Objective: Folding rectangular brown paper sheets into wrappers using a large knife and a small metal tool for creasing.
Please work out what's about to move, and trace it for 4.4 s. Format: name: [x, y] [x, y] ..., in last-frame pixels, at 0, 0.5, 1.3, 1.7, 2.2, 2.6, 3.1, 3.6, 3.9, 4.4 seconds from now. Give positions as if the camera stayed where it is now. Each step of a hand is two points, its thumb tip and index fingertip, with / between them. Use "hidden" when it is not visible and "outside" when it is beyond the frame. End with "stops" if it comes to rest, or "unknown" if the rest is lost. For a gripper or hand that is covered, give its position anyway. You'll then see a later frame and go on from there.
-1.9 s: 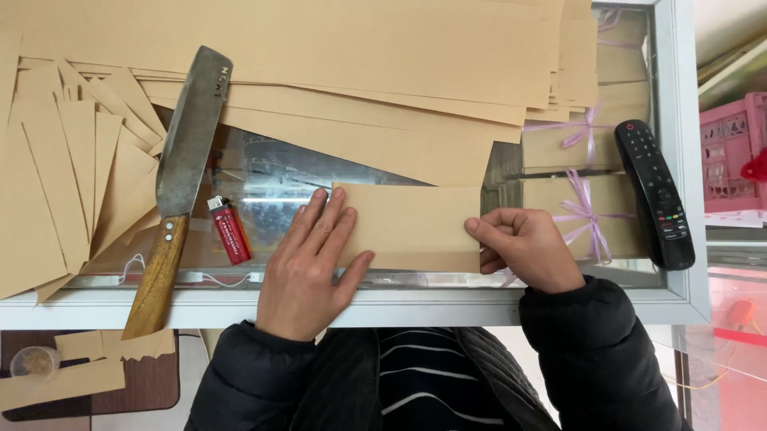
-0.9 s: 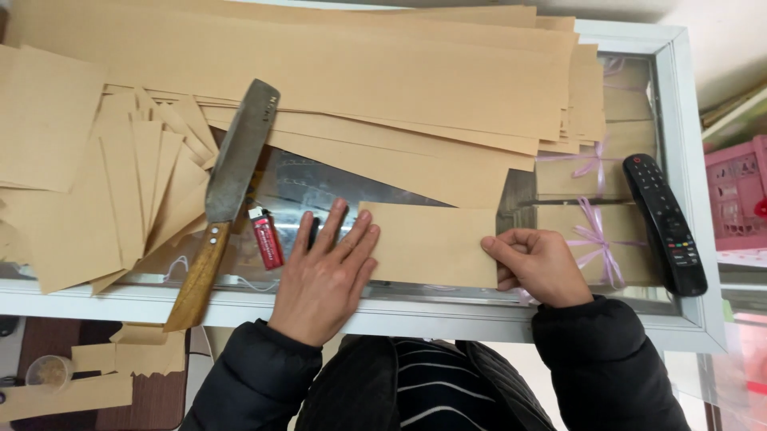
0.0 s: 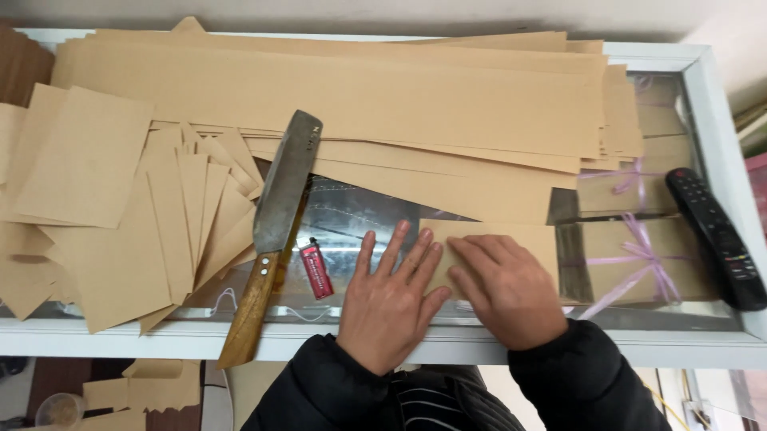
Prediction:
red lighter: [316, 269] [309, 249] [410, 245] [412, 221] [416, 208] [421, 243] [423, 255] [421, 269] [423, 281] [371, 279]
left hand: [452, 290]/[440, 243] [350, 277]/[324, 247] [425, 259]/[425, 235] [421, 233]/[423, 222] [420, 221]/[421, 212] [424, 260]/[424, 248] [423, 272]/[423, 260] [416, 286]/[422, 274] [414, 294]/[422, 284] [371, 284]/[348, 240]
right hand: [451, 270]/[451, 241] [440, 283]/[439, 245] [447, 308]/[442, 263] [429, 294]/[433, 255] [426, 290]/[433, 258] [430, 293]/[435, 257] [433, 297]/[434, 257] [435, 298]/[434, 257] [435, 297]/[435, 257] [510, 262]/[517, 217]

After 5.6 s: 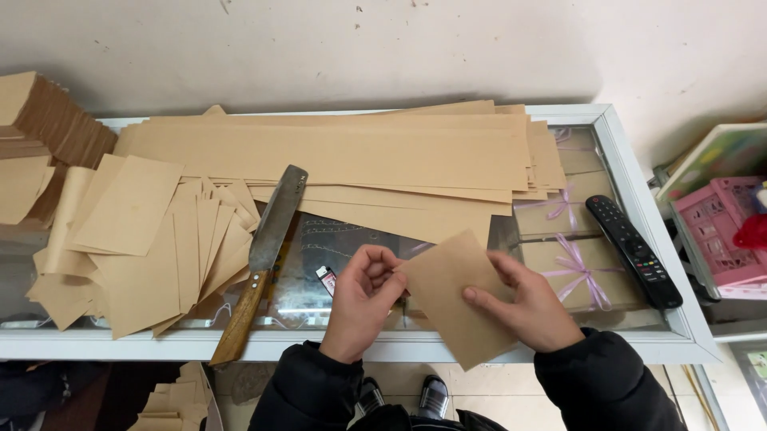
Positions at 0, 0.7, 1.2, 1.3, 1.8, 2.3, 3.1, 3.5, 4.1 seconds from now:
large knife with wooden handle: [262, 261] [262, 261] [256, 256] [269, 252] [342, 281] [339, 287] [335, 283] [335, 289] [342, 288]
small folded brown paper: [461, 297] [430, 309] [479, 281] [492, 281] [520, 286] [519, 291] [519, 289] [517, 292] [509, 292]
left hand: [403, 274]/[396, 269] [329, 282]/[324, 268] [259, 293]/[230, 261] [266, 286]/[235, 256] [325, 312]/[307, 289] [323, 315]/[307, 290] [318, 315]/[301, 290] [322, 317]/[305, 289] [326, 315]/[308, 290]
right hand: [466, 291]/[468, 261] [437, 324]/[431, 329] [485, 285]/[468, 291] [496, 285]/[481, 290] [526, 292]/[509, 291] [524, 297]/[509, 298] [523, 295]/[510, 297] [522, 298]/[509, 300] [513, 300]/[505, 303]

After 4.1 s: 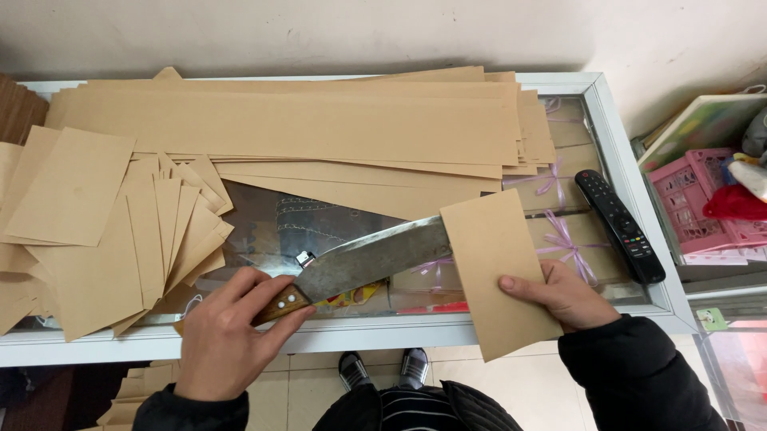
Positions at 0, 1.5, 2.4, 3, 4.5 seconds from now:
large knife with wooden handle: [326, 278] [377, 274] [352, 281] [350, 277] [338, 282]
small folded brown paper: [500, 274] [490, 288] [497, 289] [498, 294] [484, 304]
left hand: [310, 309]/[289, 283] [363, 308]/[341, 276] [337, 310]/[319, 279] [335, 305]/[320, 270] [322, 308]/[307, 273]
right hand: [505, 283]/[495, 285] [496, 299]/[483, 300] [502, 299]/[488, 302] [503, 305]/[488, 305] [493, 314]/[477, 314]

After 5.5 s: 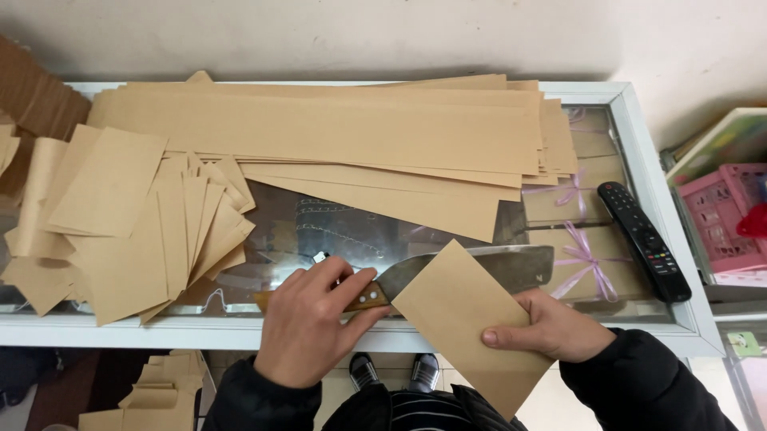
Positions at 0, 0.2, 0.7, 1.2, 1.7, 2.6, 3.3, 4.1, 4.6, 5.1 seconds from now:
large knife with wooden handle: [401, 281] [384, 282] [261, 267] [253, 268] [207, 292] [249, 271] [240, 264] stops
small folded brown paper: [477, 326] [479, 330] [478, 321] [436, 299] [329, 272] [140, 240] stops
long brown paper strip: [318, 132] [318, 132] [318, 132] [318, 132] [318, 132] [318, 132] [323, 127] [433, 177] [450, 205] [414, 227]
left hand: [389, 309]/[370, 277] [367, 312]/[349, 273] [263, 297]/[231, 272] [254, 299]/[228, 276] [248, 327]/[210, 267] [235, 323]/[203, 275] [268, 292]/[247, 269] [402, 179]/[412, 177] [237, 130]/[225, 121] [426, 243]/[437, 192]
right hand: [486, 338]/[474, 340] [490, 343]/[479, 342] [486, 334]/[474, 335] [443, 310]/[432, 319] [328, 285]/[319, 302] [488, 206]/[488, 200] [524, 144]/[533, 143] [687, 280]/[679, 263] [674, 295]/[670, 282] [529, 268]/[536, 275]

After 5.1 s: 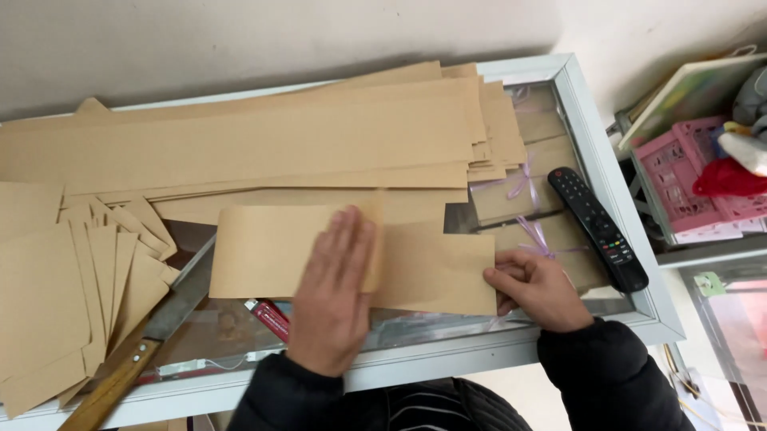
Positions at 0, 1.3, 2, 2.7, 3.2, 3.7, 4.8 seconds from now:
long brown paper strip: [354, 254] [363, 265] [360, 266] [362, 266] [362, 266] [362, 267] [431, 294]
left hand: [359, 282]/[360, 226] [423, 295]/[419, 259] [423, 295]/[418, 259] [423, 296]/[419, 260] [423, 297]/[419, 261] [425, 297]/[419, 263] [351, 312]/[343, 263]
right hand: [487, 273]/[495, 279] [484, 270]/[485, 278] [485, 271]/[484, 277] [485, 271]/[486, 278] [485, 270]/[486, 277] [485, 270]/[489, 277] [561, 288]/[566, 305]

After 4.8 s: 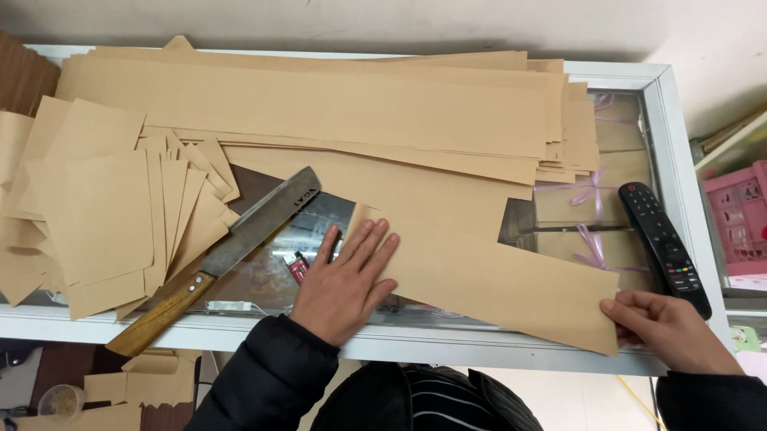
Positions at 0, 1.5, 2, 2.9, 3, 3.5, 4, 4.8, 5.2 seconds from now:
red lighter: [298, 268] [298, 268] [304, 251] [328, 207] [325, 207] [324, 234] [321, 279] [328, 218] [302, 289]
long brown paper strip: [482, 279] [446, 272] [448, 270] [459, 267] stops
left hand: [396, 282]/[397, 233] [333, 287]/[331, 245] [295, 275]/[280, 243] [321, 221]/[321, 207] [320, 220]/[320, 206] [321, 251]/[320, 236] [309, 295]/[316, 278] [321, 234]/[320, 218] [292, 306]/[289, 260]
right hand: [604, 303]/[607, 321] [342, 278]/[340, 249] [339, 286]/[342, 259] [344, 304]/[339, 266] [345, 305]/[339, 266] [344, 307]/[339, 266] [344, 306]/[339, 267] [342, 306]/[337, 266] [391, 279]/[391, 228]

